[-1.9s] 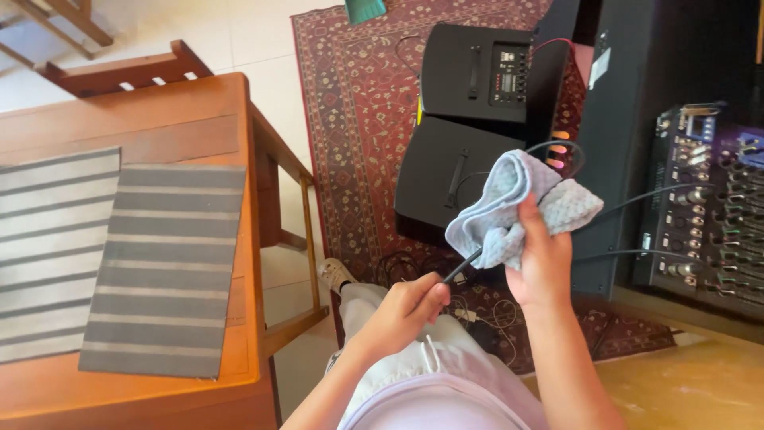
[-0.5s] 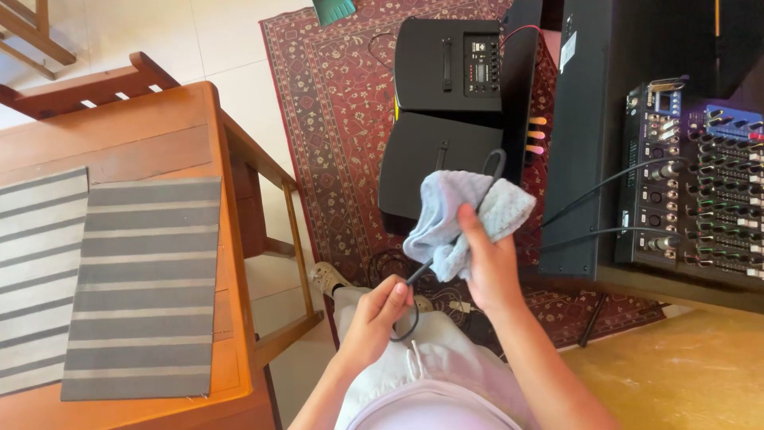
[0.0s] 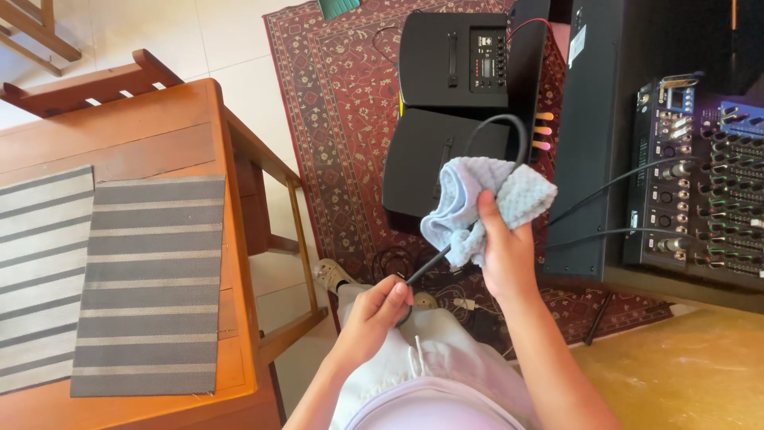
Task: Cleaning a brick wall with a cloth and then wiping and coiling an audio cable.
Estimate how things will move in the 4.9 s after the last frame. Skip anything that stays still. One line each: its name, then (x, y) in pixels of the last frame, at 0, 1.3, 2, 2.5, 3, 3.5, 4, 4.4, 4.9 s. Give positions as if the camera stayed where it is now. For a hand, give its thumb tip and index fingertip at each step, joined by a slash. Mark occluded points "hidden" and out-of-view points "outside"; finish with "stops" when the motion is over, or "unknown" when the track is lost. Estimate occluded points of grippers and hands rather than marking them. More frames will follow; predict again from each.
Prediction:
light blue cloth: (485, 205) (456, 216) (456, 214) (439, 234) (461, 219) (508, 211) (444, 246) (525, 206) (451, 240)
black audio cable: (434, 260) (421, 268) (417, 268) (445, 185) (456, 223) (427, 272) (466, 218) (444, 268) (454, 182)
left hand: (403, 286)/(406, 306) (411, 276)/(411, 300) (408, 279)/(406, 300) (419, 269)/(421, 281) (405, 262)/(411, 283) (400, 281)/(399, 304) (404, 267)/(414, 277) (393, 292)/(391, 308) (426, 274)/(423, 282)
right hand: (483, 195)/(472, 176) (462, 205)/(451, 188) (460, 204)/(451, 186) (434, 234)/(429, 222) (445, 236)/(449, 213) (510, 200)/(496, 199) (448, 242)/(440, 224) (543, 190)/(518, 185) (454, 232)/(440, 222)

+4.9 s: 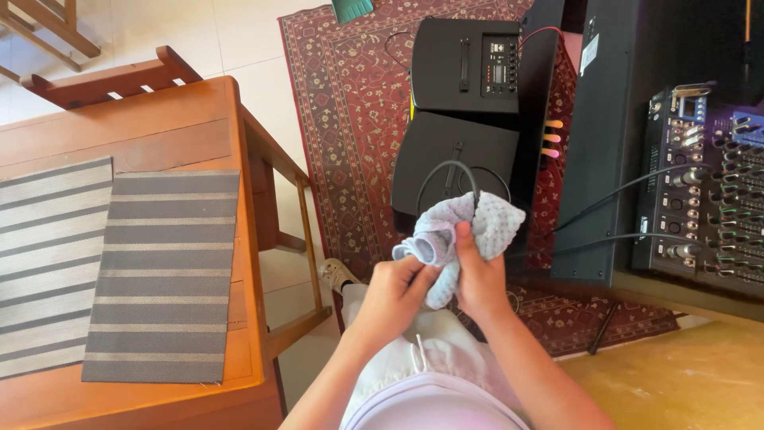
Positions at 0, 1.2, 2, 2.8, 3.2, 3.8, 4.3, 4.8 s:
light blue cloth: (462, 236) (452, 235) (466, 227) (477, 220) (526, 202) (450, 236) (514, 207) (444, 250)
black audio cable: (468, 179) (409, 201) (447, 245) (459, 227) (464, 238) (448, 226) (445, 242) (434, 208)
left hand: (436, 269)/(432, 276) (435, 231)/(424, 270) (447, 260)/(441, 246) (402, 257)/(398, 266) (416, 274)/(409, 291) (415, 258)/(410, 277) (410, 270)/(402, 291) (437, 230)/(437, 245)
right hand: (465, 228)/(451, 218) (430, 270)/(433, 238) (474, 204)/(458, 203) (517, 212)/(490, 198) (558, 177)/(528, 177) (435, 239)/(436, 223) (519, 195)/(517, 180) (409, 281)/(415, 257)

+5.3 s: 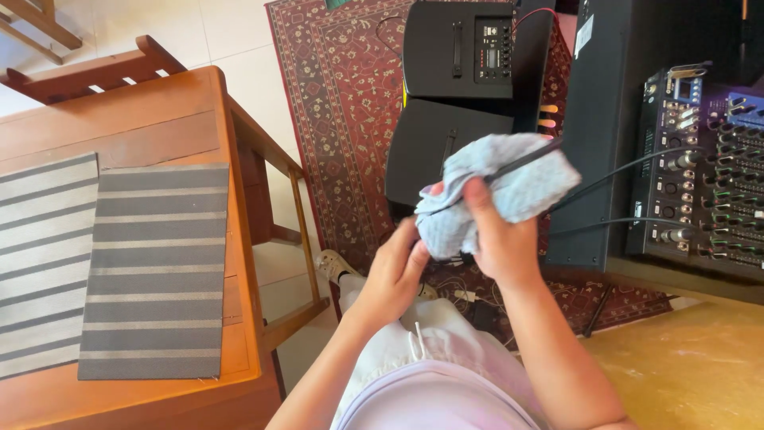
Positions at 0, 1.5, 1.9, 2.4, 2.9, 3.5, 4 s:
light blue cloth: (495, 189) (439, 216) (527, 177) (440, 215) (485, 199) (505, 186) (541, 176)
black audio cable: (501, 171) (453, 206) (468, 192) (459, 206) (464, 215) (448, 207) (440, 228)
left hand: (428, 241)/(432, 220) (405, 227)/(408, 241) (398, 235)/(397, 263) (413, 233)/(415, 238) (412, 240)/(406, 265) (387, 247)/(381, 273) (398, 258)/(391, 273)
right hand: (470, 188)/(460, 171) (423, 239)/(431, 199) (536, 165)/(530, 147) (425, 217)/(429, 197) (494, 204)/(494, 172) (521, 177)/(513, 158) (563, 151)/(549, 145)

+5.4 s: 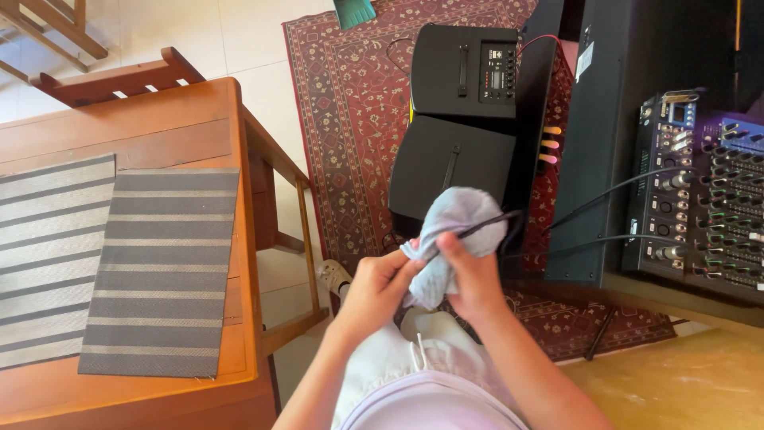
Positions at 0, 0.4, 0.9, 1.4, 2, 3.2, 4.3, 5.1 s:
light blue cloth: (454, 236) (486, 222) (463, 254) (552, 266) (667, 293) (715, 239) (728, 261) (728, 261)
black audio cable: (472, 231) (442, 262) (426, 234) (530, 239) (679, 254) (676, 210) (549, 206) (451, 168)
left hand: (419, 262)/(422, 265) (428, 276)/(433, 299) (425, 262)/(440, 235) (533, 267)/(542, 238) (676, 277)/(698, 253) (680, 231)/(693, 209) (541, 226)/(558, 228) (426, 191)/(470, 179)
right hand: (460, 231)/(447, 216) (501, 194)/(484, 200) (475, 222)/(452, 230) (563, 237)/(538, 240) (715, 279)/(668, 267) (725, 234)/outside (546, 210)/(588, 188) (487, 198)/(471, 203)

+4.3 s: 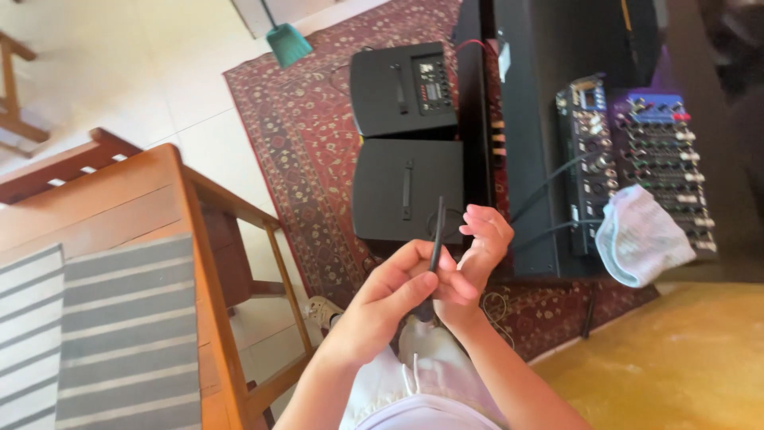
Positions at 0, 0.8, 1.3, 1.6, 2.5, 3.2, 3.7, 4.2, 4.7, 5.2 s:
black audio cable: (437, 245) (352, 217) (296, 250) (234, 212) (364, 300) (239, 276) (264, 286) (361, 332) (343, 360) (223, 259)
left hand: (430, 267)/(451, 262) (308, 261)/(355, 237) (273, 235)/(285, 195) (161, 238)/(165, 179) (339, 300)/(360, 340) (233, 303)/(211, 245) (305, 285)/(249, 233) (350, 332)/(359, 356) (325, 372)/(359, 391) (158, 303)/(214, 274)
right hand: (435, 248)/(467, 222) (405, 230)/(393, 237) (362, 291)/(355, 271) (369, 285)/(354, 260) (384, 265)/(396, 258) (351, 287)/(348, 292) (351, 331)/(332, 319) (365, 339)/(368, 281) (392, 333)/(339, 294) (324, 302)/(319, 310)

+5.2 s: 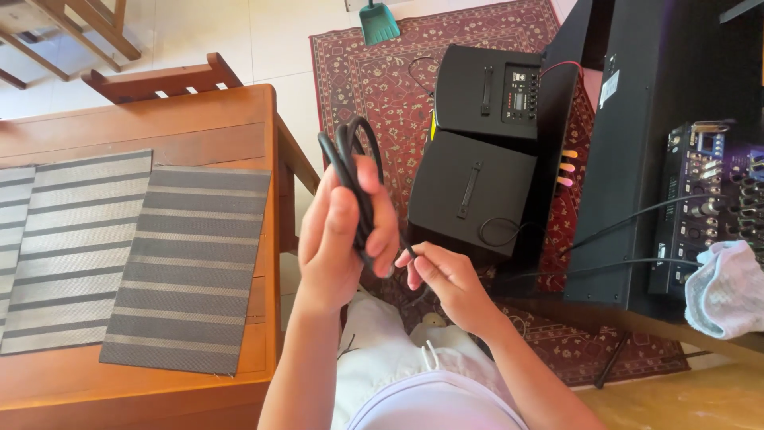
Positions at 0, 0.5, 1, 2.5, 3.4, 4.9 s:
black audio cable: (356, 185) (383, 215) (449, 300) (339, 191) (460, 271) (353, 129)
left hand: (336, 194)/(375, 187) (419, 223)/(414, 214) (450, 294)/(467, 328) (347, 186)/(340, 132) (473, 296)/(481, 303) (347, 132)/(366, 104)
right hand: (416, 257)/(403, 266) (439, 272)/(430, 257) (455, 315)/(463, 263) (481, 247)/(486, 249) (469, 270)/(484, 207) (460, 192)/(444, 203)

